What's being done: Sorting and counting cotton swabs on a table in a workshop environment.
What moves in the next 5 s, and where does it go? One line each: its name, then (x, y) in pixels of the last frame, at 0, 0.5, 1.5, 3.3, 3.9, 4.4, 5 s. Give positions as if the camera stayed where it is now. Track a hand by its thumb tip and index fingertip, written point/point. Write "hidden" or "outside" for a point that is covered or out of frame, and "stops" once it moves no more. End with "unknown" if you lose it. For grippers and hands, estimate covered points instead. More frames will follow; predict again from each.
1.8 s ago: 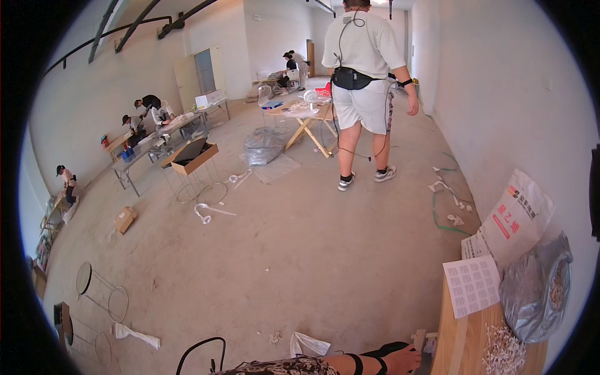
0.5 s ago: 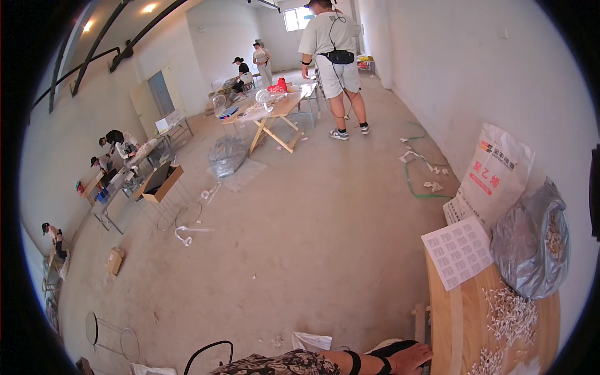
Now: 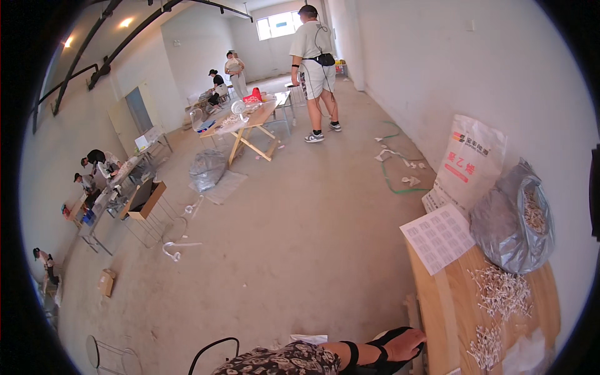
left hand: (417, 349)/(427, 339) (402, 374)/(407, 368) outside outside outside outside outside

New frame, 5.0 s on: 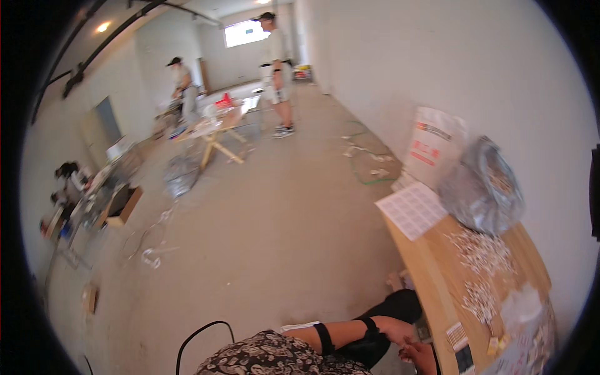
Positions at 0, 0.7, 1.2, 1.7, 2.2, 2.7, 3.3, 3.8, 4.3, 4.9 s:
left hand: (403, 348)/(405, 346) (386, 306)/(386, 303) (378, 304)/(381, 288) (385, 299)/(386, 287) (387, 302)/(390, 290) (275, 307)/(272, 301) (365, 328)/(374, 311) (390, 313)/(393, 288) (390, 304)/(390, 284) (388, 313)/(393, 287)
right hand: (407, 349)/(403, 345) (411, 316)/(411, 300) (424, 294)/(427, 283) (427, 299)/(430, 285) (428, 297)/(430, 283) (427, 303)/(432, 284) (429, 296)/(429, 283) (424, 298)/(427, 284) (430, 292)/(430, 281) (419, 309)/(428, 284)

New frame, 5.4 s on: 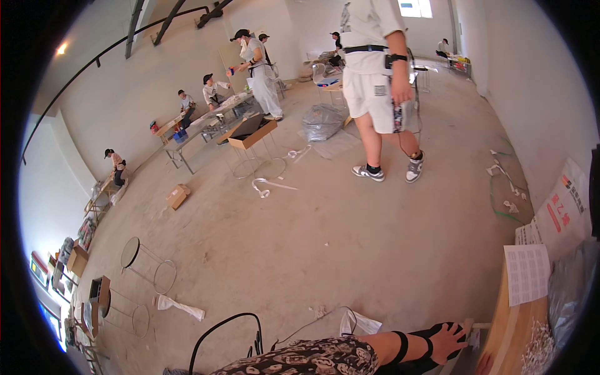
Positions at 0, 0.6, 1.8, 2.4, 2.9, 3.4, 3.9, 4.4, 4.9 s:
left hand: (440, 363)/(465, 343) outside/(477, 358) (479, 361)/(480, 358) (472, 360)/(474, 354) (476, 348)/(478, 340) (492, 340)/(498, 327) (489, 341)/(495, 326) (488, 347)/(496, 330) (489, 337)/(494, 324)
right hand: (469, 374)/(485, 358) outside/(476, 366) outside outside outside outside outside outside outside

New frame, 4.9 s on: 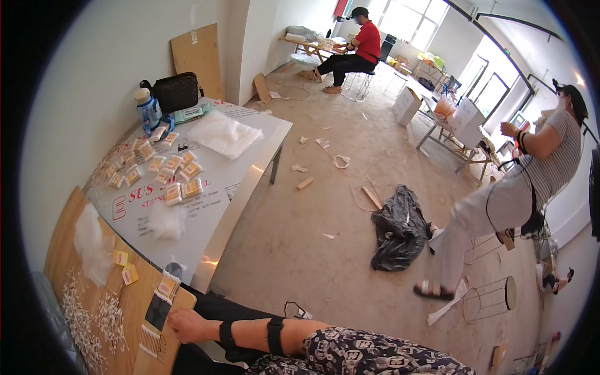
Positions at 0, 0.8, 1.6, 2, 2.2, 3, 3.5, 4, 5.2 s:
left hand: outside outside outside outside (134, 364)/(133, 366) outside outside outside outside
right hand: (178, 331)/(180, 329) (179, 329)/(181, 327) (178, 331)/(180, 328) (180, 330)/(182, 327) (178, 335)/(177, 330) (191, 331)/(177, 323) (194, 336)/(167, 318) (183, 329)/(162, 317) (179, 336)/(163, 323)

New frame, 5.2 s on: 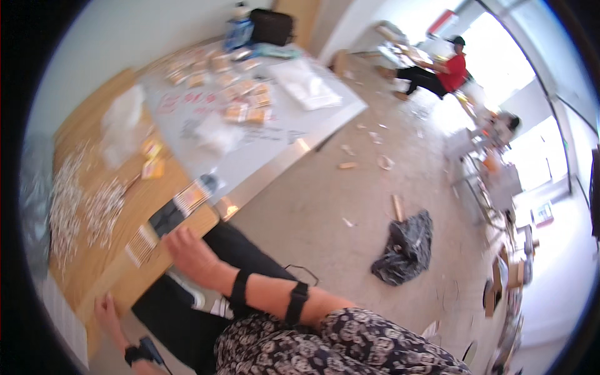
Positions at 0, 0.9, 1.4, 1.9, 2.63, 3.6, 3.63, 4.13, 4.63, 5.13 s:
left hand: (107, 295)/(107, 304) (108, 291)/(101, 294) (108, 292)/(101, 296) (105, 296)/(101, 298) (112, 295)/(112, 307) (110, 292)/(104, 295) (110, 292)/(105, 295) (110, 291)/(104, 293) (118, 295)/(115, 301) (148, 268)/(128, 253)
right hand: (182, 256)/(171, 236) (186, 258)/(178, 239) (185, 259)/(178, 241) (188, 261)/(177, 242) (207, 259)/(190, 240) (208, 256)/(196, 234) (207, 255)/(196, 234) (208, 254)/(202, 233) (221, 250)/(213, 232) (198, 257)/(184, 237)

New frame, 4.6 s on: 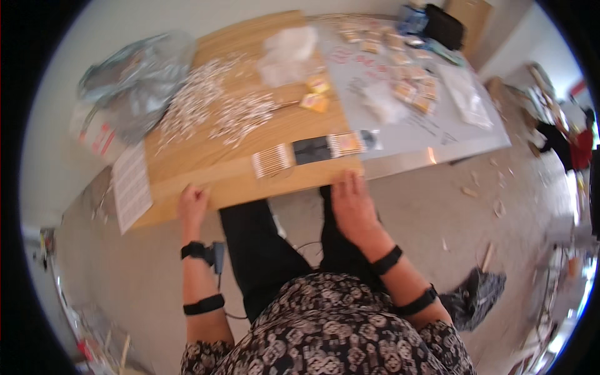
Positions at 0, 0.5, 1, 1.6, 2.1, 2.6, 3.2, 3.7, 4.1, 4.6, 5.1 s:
left hand: (205, 191)/(198, 196) (258, 181)/(245, 160) (290, 161)/(275, 144) (296, 162)/(272, 143) (300, 161)/(278, 141) (295, 160)/(275, 144) (293, 182)/(273, 157) unknown
right hand: (340, 199)/(342, 180) (317, 194)/(314, 170) (312, 158)/(312, 136) (300, 152)/(293, 136) (299, 156)/(293, 137) (283, 195)/(273, 153) (288, 181)/(278, 158) (295, 184)/(283, 154) (299, 198)/(289, 165) (288, 199)/(279, 163) (277, 148)/(283, 128)

